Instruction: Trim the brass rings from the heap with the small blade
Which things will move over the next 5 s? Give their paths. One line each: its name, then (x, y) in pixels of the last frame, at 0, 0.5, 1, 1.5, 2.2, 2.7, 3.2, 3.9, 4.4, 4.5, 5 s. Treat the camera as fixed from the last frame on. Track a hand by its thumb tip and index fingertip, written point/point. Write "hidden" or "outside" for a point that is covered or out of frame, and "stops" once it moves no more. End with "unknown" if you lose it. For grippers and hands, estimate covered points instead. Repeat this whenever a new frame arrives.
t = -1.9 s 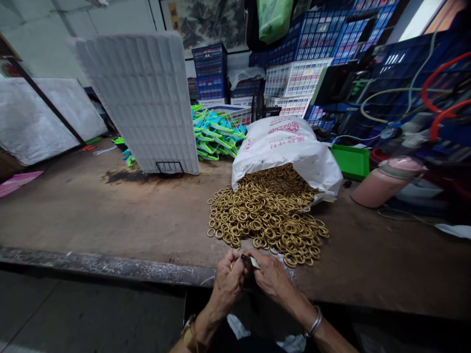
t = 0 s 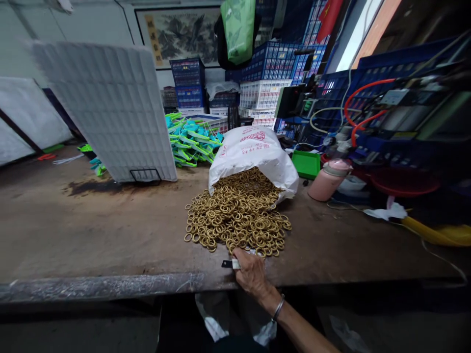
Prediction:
small blade with white-wrapped handle: (231, 264) (229, 263) (240, 253) (244, 260) (237, 260) (236, 254) (233, 262) (229, 272) (229, 272) (232, 265) (220, 262)
brass ring: hidden hidden hidden (224, 263) (222, 261) (221, 261) (222, 260) (222, 269) (222, 272) (224, 274) hidden
right hand: (244, 265)/(235, 261) (242, 264)/(233, 260) (240, 255)/(234, 252) (225, 265)/(226, 272) (225, 261)/(226, 265) (226, 258)/(227, 269) unknown

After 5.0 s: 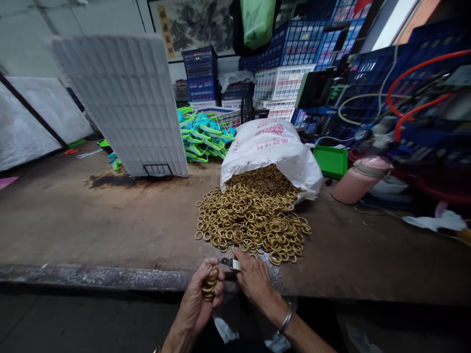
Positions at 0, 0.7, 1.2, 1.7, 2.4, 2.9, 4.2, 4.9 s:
small blade with white-wrapped handle: (231, 263) (252, 258) (239, 263) (245, 273) (249, 268) (243, 276) (233, 253) (253, 251)
bunch of brass rings: (209, 288) (209, 288) hidden hidden hidden hidden (210, 288) (217, 268)
left hand: (212, 265)/(216, 265) (214, 266)/(216, 270) (218, 266)/(219, 268) (239, 267)/(238, 276) (237, 269)/(239, 284) (237, 270)/(235, 279) (214, 267)/(216, 273) (231, 258)/(231, 267)
right hand: (245, 272)/(234, 258) (259, 264)/(251, 256) (251, 268)/(244, 262) (244, 270)/(243, 269) (239, 263)/(243, 277) (251, 282)/(241, 278) (245, 255)/(238, 252) (238, 252)/(242, 259)

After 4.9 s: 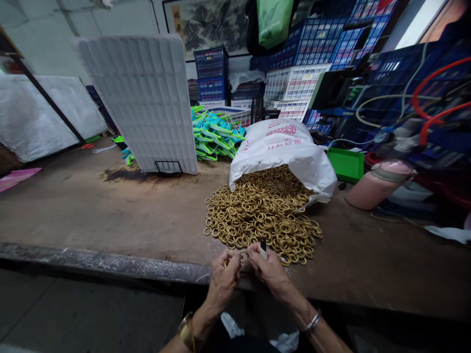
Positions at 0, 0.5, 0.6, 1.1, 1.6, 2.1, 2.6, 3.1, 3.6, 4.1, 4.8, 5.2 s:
small blade with white-wrapped handle: (263, 249) (257, 254) (256, 254) (251, 264) (252, 255) (235, 245) (247, 238) (257, 241) (258, 243) (248, 255) (241, 241) (235, 236)
bunch of brass rings: (226, 263) hidden hidden hidden (229, 287) (217, 287) (219, 281) hidden hidden hidden (231, 286) (222, 276)
brass ring: (244, 256) (244, 261) (245, 261) (245, 263) (248, 275) hidden hidden hidden hidden hidden hidden hidden
left hand: (240, 254)/(240, 264) (246, 262)/(245, 270) (245, 262)/(244, 271) (245, 259)/(243, 270) (244, 273)/(243, 286) (220, 263)/(228, 264) (225, 259)/(224, 265) (240, 244)/(242, 251) (242, 248)/(243, 259) (244, 251)/(243, 261) (235, 260)/(239, 272) (224, 255)/(230, 258)
right hand: (248, 249)/(251, 257) (245, 253)/(249, 262) (246, 252)/(249, 263) (255, 269)/(248, 271) (260, 265)/(251, 258) (247, 250)/(240, 239) (249, 242)/(244, 239) (247, 241)/(247, 246) (248, 242)/(248, 251) (257, 264)/(246, 258) (251, 246)/(243, 236) (247, 242)/(238, 233)

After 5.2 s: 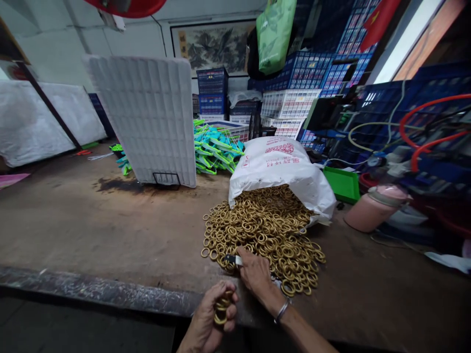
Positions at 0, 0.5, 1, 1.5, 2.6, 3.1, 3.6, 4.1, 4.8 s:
small blade with white-wrapped handle: (234, 259) (253, 272) (256, 270) (258, 280) (258, 286) (252, 283) (247, 277) (269, 288) (267, 290)
bunch of brass rings: (222, 310) hidden hidden hidden (235, 338) hidden hidden hidden hidden
brass ring: hidden (239, 271) (242, 283) (244, 288) (256, 326) hidden hidden hidden hidden
brass ring: hidden hidden hidden hidden hidden hidden hidden (252, 286) (252, 299)
left hand: (224, 284)/(230, 288) (235, 270)/(235, 269) (241, 281)/(244, 289) (240, 286)/(242, 297) (253, 324)/(252, 344) unknown
right hand: (247, 266)/(238, 255) (242, 267)/(245, 282) (244, 273)/(247, 287) (247, 279)/(247, 290) (270, 299)/(259, 288) (263, 290)/(253, 275) (260, 285)/(251, 275) (255, 286)/(255, 290) (254, 286)/(254, 296)

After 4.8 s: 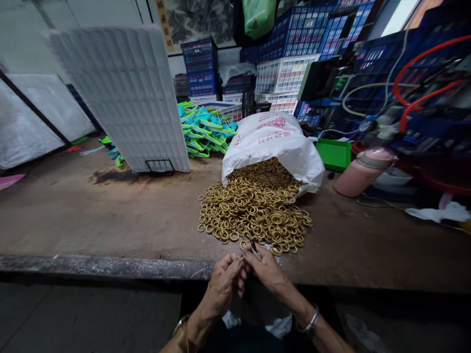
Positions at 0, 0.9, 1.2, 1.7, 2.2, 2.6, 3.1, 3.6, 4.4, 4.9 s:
small blade with white-wrapped handle: (255, 251) (255, 254) (248, 246) (247, 243) (249, 244) (250, 250) (250, 250) (241, 263) (231, 241) (237, 238)
brass ring: (242, 259) (245, 273) (233, 269) (228, 273) hidden hidden hidden hidden hidden hidden
left hand: (240, 258)/(242, 270) (241, 270)/(243, 282) (229, 261)/(233, 266) (230, 255)/(231, 261) (238, 261)/(245, 255) (234, 261)/(237, 262) (233, 259)/(235, 269) (234, 257)/(234, 270) (219, 261)/(223, 265) (224, 253)/(224, 256)
right hand: (243, 249)/(245, 257) (265, 263)/(254, 255) (256, 251)/(249, 244) (251, 247)/(246, 248) (243, 262)/(248, 264) (239, 251)/(243, 261) (240, 249)/(242, 261) (251, 273)/(240, 264) (242, 245)/(237, 236) (243, 241)/(239, 240)

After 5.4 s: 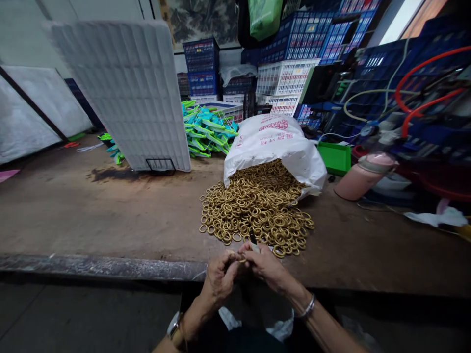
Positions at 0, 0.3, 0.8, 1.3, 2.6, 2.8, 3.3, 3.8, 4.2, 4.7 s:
small blade with white-wrapped handle: (254, 243) (250, 248) (252, 255) (240, 261) (247, 251) (247, 248) (244, 249) (238, 261) (240, 252) (248, 245)
brass ring: hidden hidden hidden hidden (234, 254) (233, 259) (232, 258) (230, 263) (232, 264) hidden
left hand: (240, 262)/(245, 263) (241, 257)/(240, 265) (233, 255)/(235, 266) (233, 256)/(232, 267) (226, 252)/(228, 251) (230, 253)/(231, 262) (230, 255)/(232, 271) (231, 255)/(231, 266) (232, 263)/(232, 275) (225, 256)/(227, 257)
right hand: (242, 252)/(241, 256) (239, 250)/(244, 263) (243, 253)/(245, 264) (252, 269)/(242, 262) (238, 252)/(242, 260) (235, 255)/(240, 261) (233, 250)/(238, 258) (248, 267)/(237, 263) (255, 262)/(245, 254) (254, 247)/(254, 246)

